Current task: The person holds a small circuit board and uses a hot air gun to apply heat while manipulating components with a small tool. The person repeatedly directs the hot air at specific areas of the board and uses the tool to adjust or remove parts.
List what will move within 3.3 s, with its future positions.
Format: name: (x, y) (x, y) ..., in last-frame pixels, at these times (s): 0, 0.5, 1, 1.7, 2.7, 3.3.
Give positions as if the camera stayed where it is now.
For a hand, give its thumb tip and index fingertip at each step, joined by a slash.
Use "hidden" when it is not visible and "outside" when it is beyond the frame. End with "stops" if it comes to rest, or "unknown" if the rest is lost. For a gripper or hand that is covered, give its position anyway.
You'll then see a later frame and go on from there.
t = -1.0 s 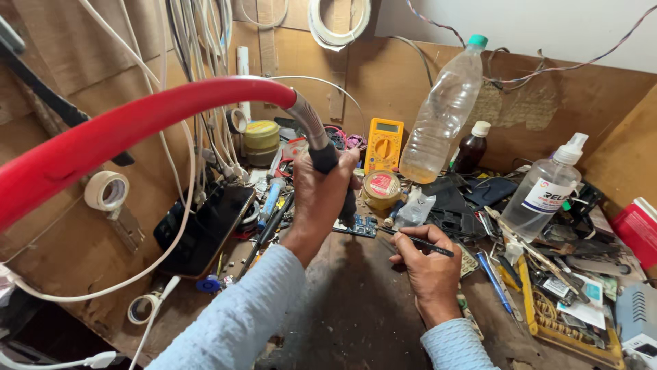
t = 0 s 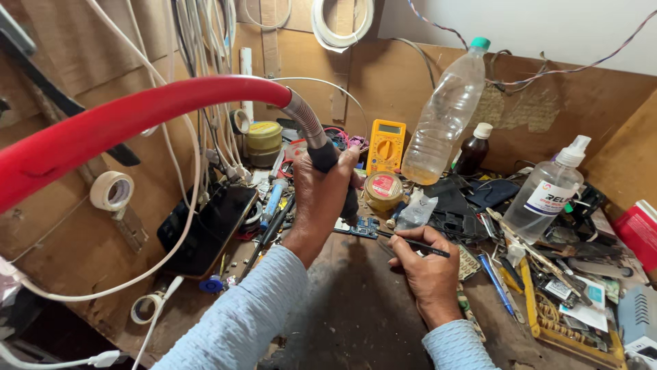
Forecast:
black tweezers: (415, 244) (403, 242) (402, 243) (406, 245) (401, 241) (397, 241)
right hand: (394, 238)/(395, 237) (383, 238)/(383, 238) (382, 238)/(382, 239) (386, 240)/(388, 240) (380, 236)/(381, 235) (377, 238)/(377, 236)

